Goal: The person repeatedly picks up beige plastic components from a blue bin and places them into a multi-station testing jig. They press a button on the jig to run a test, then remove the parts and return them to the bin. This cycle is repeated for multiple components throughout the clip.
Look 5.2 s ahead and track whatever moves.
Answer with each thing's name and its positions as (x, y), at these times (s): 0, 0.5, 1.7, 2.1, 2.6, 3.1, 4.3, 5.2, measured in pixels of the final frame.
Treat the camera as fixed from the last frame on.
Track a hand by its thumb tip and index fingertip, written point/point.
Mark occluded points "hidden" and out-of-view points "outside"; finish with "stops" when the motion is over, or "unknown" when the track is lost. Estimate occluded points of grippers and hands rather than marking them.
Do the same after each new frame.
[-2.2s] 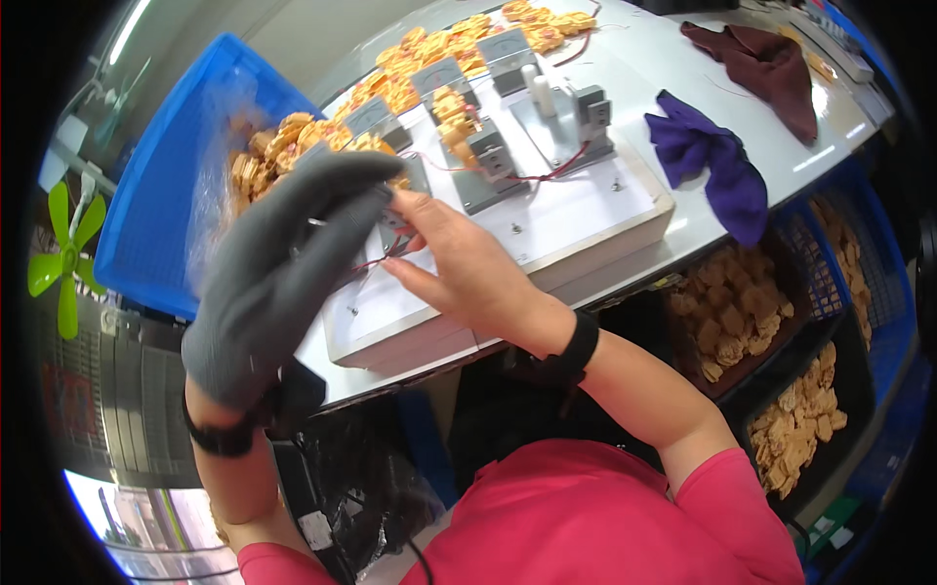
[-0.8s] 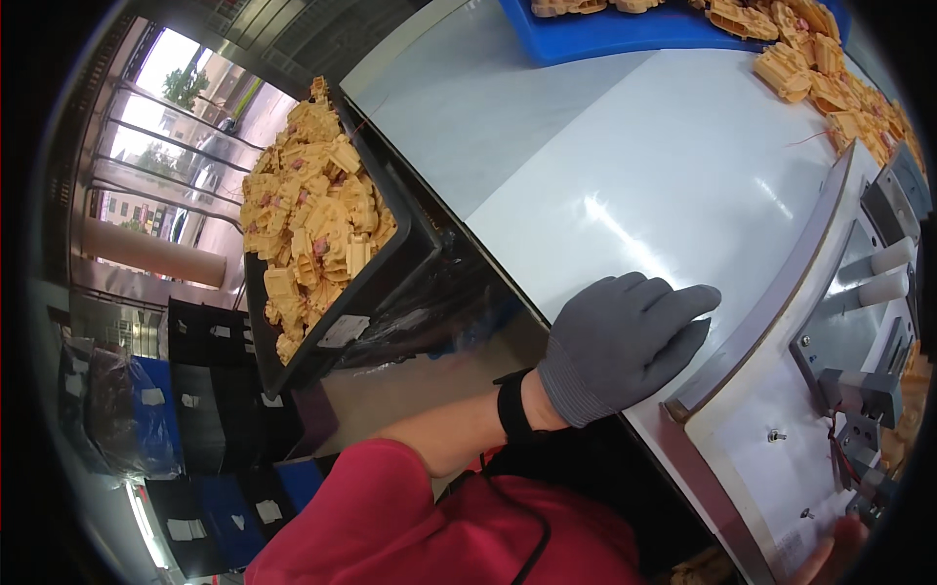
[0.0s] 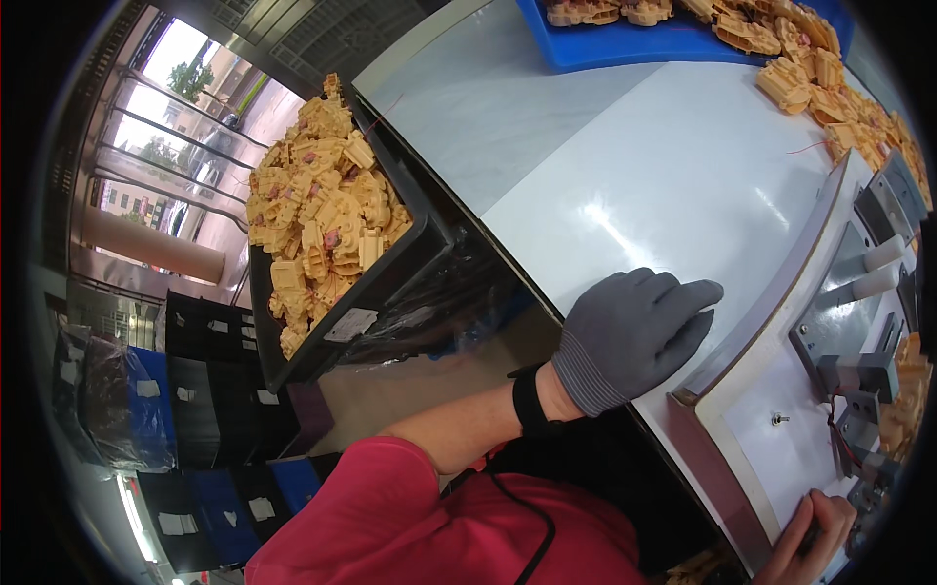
beige plastic gearbox component: (905, 395) (905, 395) (905, 395) (905, 395) (905, 395) hidden outside hidden
grey sliding contact probe: hidden hidden hidden hidden (870, 470) (852, 485) hidden (868, 476)
left hand: (695, 313)/(710, 289) (692, 311)/(708, 290) (698, 312)/(710, 291) (699, 312)/(710, 291) (705, 259)/(718, 216) (874, 381)/(895, 381) unknown

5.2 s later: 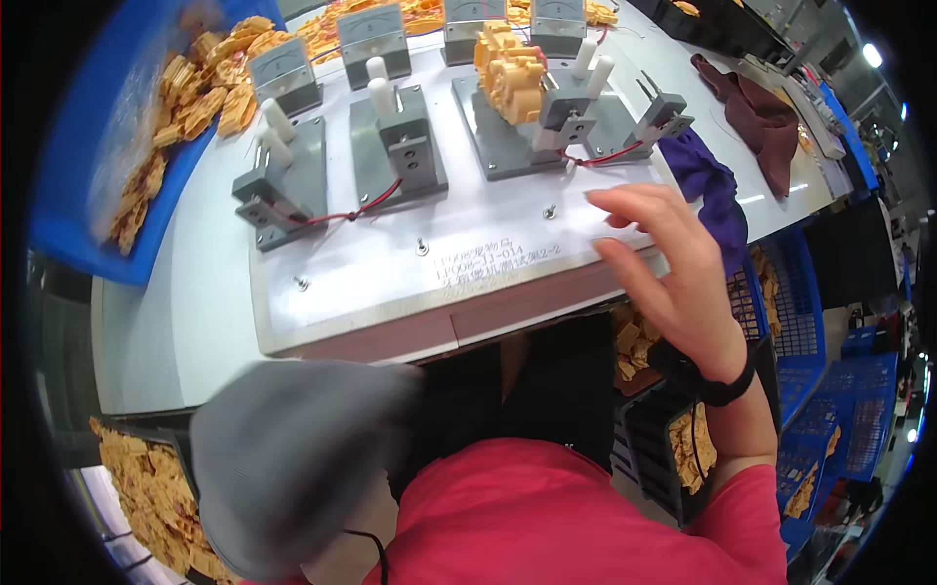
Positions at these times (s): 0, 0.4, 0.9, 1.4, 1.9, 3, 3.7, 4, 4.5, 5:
beige plastic gearbox component: (237, 108) (237, 108) (237, 108) (237, 108) (237, 108) (237, 108) (237, 108) (251, 97) (204, 159) (218, 337)
left hand: (355, 439)/(371, 373) (257, 343)/(253, 317) (278, 358)/(254, 329) (275, 345)/(256, 319) (232, 318)/(226, 291) (96, 254)/(84, 181) (171, 214)/(156, 187) (258, 116)/(237, 101) (183, 165)/(207, 157) (158, 341)/(208, 297)
right hand: (603, 243)/(599, 206) (565, 224)/(565, 214) (568, 255)/(565, 222) (562, 242)/(568, 222) (570, 202)/(600, 135) (596, 157)/(592, 109) (608, 173)/(615, 112) (613, 198)/(629, 135) (599, 201)/(607, 125) (403, 367)/(381, 229)

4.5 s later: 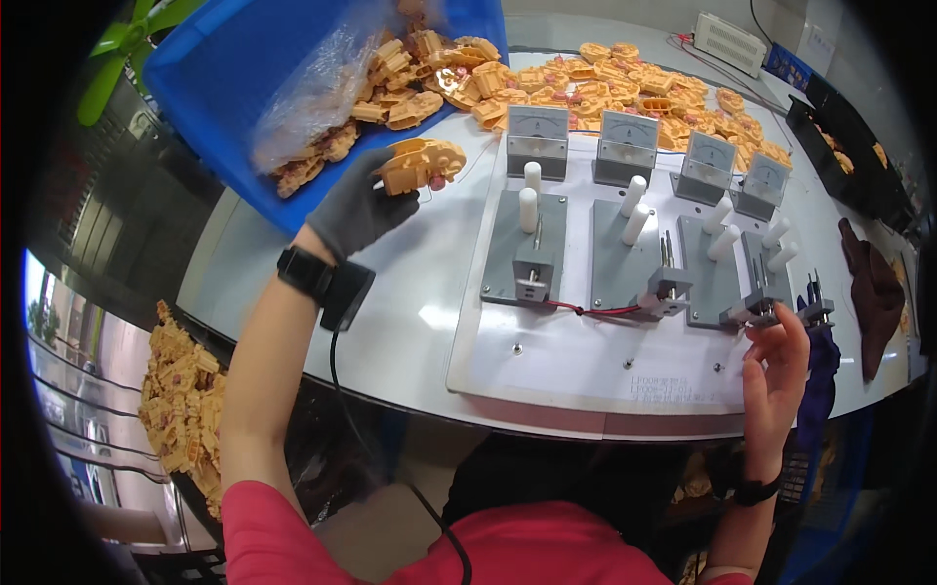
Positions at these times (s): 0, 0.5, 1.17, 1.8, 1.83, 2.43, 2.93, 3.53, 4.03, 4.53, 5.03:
beige plastic gearbox component: (420, 165) (442, 389) (426, 359) (363, 310) (364, 308) (350, 290) (398, 232) (540, 118) (538, 180) (536, 210) (531, 203)
grey sliding contact probe: (531, 290) (531, 290) (531, 290) (537, 279) (536, 280) (532, 307) (529, 310) (522, 309) (521, 310) (534, 285) (534, 285)
left hand: (393, 158)/(415, 159) (347, 339)/(420, 322) (411, 376)/(451, 334) (353, 327)/(379, 292) (349, 325)/(379, 291) (317, 287)/(354, 290) (365, 208)/(404, 218) (531, 92)/(513, 68) (562, 185)/(539, 121) (551, 199)/(534, 143) (422, 139)/(400, 111)
right hand: (748, 365)/(777, 305) (587, 455)/(643, 366) (499, 410)/(511, 336) (527, 318)/(555, 259) (527, 317)/(553, 258) (525, 333)/(532, 288) (517, 348)/(526, 299) (514, 349)/(523, 299) (511, 355)/(522, 302) (532, 337)/(565, 287) (512, 375)/(514, 338)

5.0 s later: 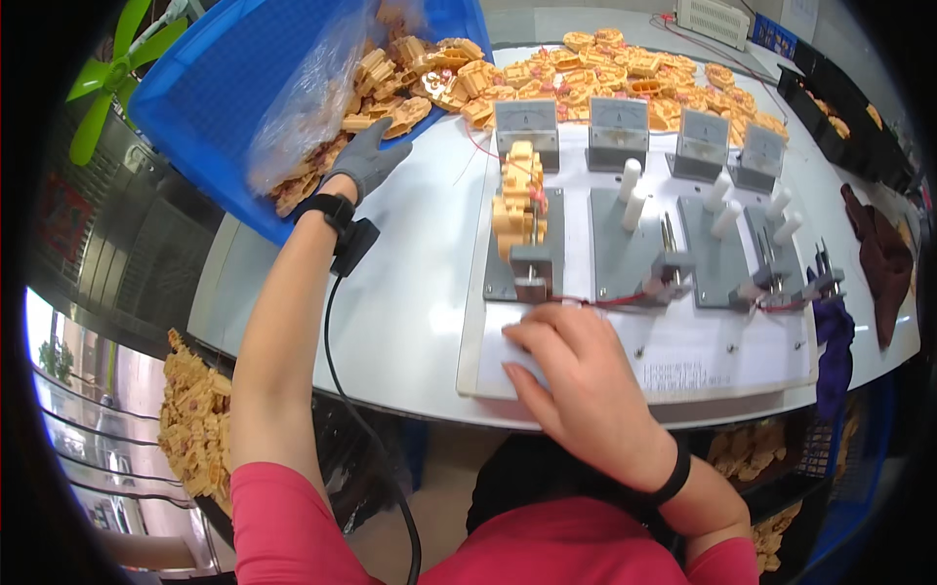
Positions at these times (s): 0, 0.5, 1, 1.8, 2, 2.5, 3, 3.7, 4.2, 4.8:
beige plastic gearbox component: (406, 116) (383, 124) (388, 206) (376, 312) (385, 311) (372, 307) (364, 300) (388, 274) (534, 189) (632, 137)
grey sliding contact probe: (672, 290) (672, 290) (672, 290) (670, 275) (666, 276) (665, 279) (665, 281) (666, 284) (666, 315) (667, 316)
left hand: (411, 148)/(387, 123) (430, 144)/(413, 110) (405, 215)/(396, 194) (339, 310)/(372, 295) (343, 313)/(379, 293) (316, 303)/(376, 289) (321, 306)/(370, 279) (329, 283)/(432, 279) (464, 134)/(515, 172) (656, 171)/(609, 103)
right hand: (520, 376)/(518, 338) (518, 397)/(508, 359) (528, 379)/(526, 353) (678, 294)/(694, 241) (677, 301)/(689, 251) (669, 307)/(680, 259) unknown

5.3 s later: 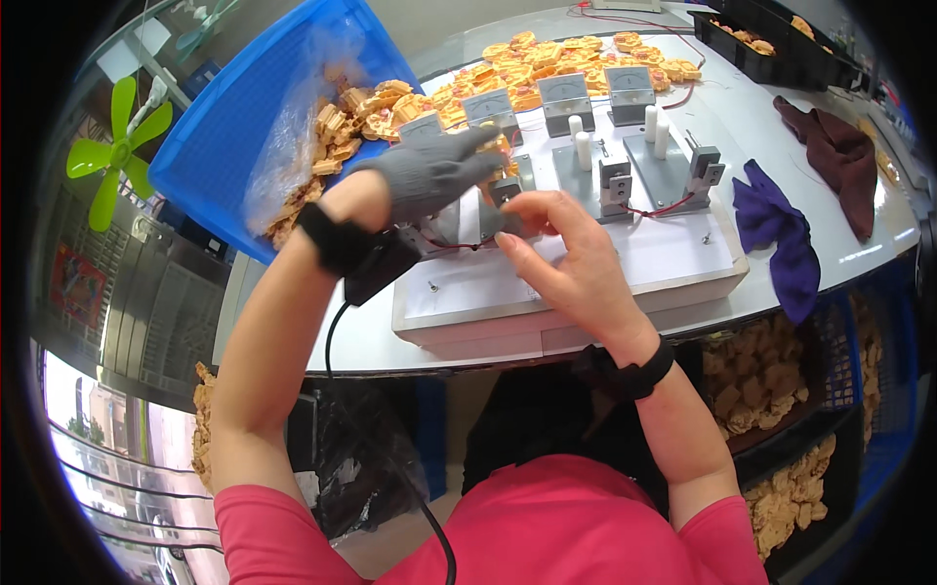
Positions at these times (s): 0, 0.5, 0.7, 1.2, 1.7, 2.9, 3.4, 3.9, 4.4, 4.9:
beige plastic gearbox component: hidden hidden (415, 135) (416, 142) (345, 230) (316, 298) (370, 248) (387, 252) (304, 290) (395, 221)
grey sliding contact probe: (507, 225) (512, 207) stops
left hand: (478, 163)/(490, 134) (363, 224)/(349, 204) (376, 194)/(360, 168) (419, 166)/(410, 147) (351, 238)/(347, 234) (304, 301)/(325, 268) (317, 299)/(359, 235) (323, 284)/(333, 203) (271, 217)/(324, 216) (338, 210)/(388, 210)
right hand: (518, 239)/(523, 207) (536, 235)/(538, 226) (546, 253)/(547, 238) (557, 280)/(557, 259) (538, 254)/(537, 242) (404, 342)/(380, 295) (416, 249)/(423, 170) (464, 237)/(443, 137) (648, 178)/(616, 154) (617, 206)/(609, 183)

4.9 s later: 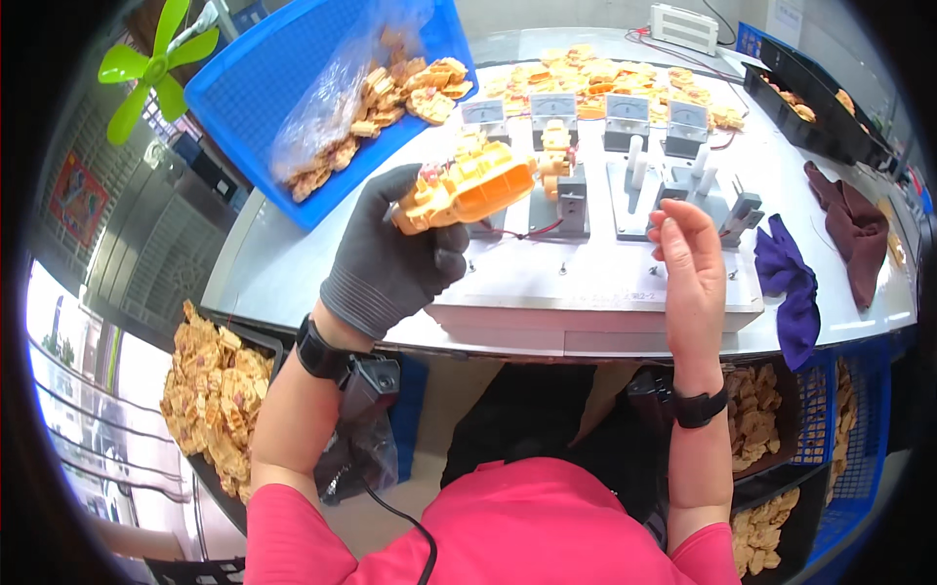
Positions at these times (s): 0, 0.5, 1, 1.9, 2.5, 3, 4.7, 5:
beige plastic gearbox component: (466, 190) (464, 189) (455, 197) (587, 92) (632, 122) (647, 163) stops
left hand: (401, 165)/(450, 178) (411, 172)/(460, 184) (399, 171)/(449, 190) (544, 55)/(551, 74) (645, 131)/(617, 93) (627, 172)/(629, 138) (423, 272)/(426, 251) (407, 284)/(417, 262)
right hand: (667, 227)/(662, 205) (615, 230)/(615, 195) (620, 236)/(629, 198) (658, 240)/(667, 217) (658, 243)/(669, 217) (663, 237)/(679, 209) (652, 278)/(656, 274) (661, 286)/(663, 275)

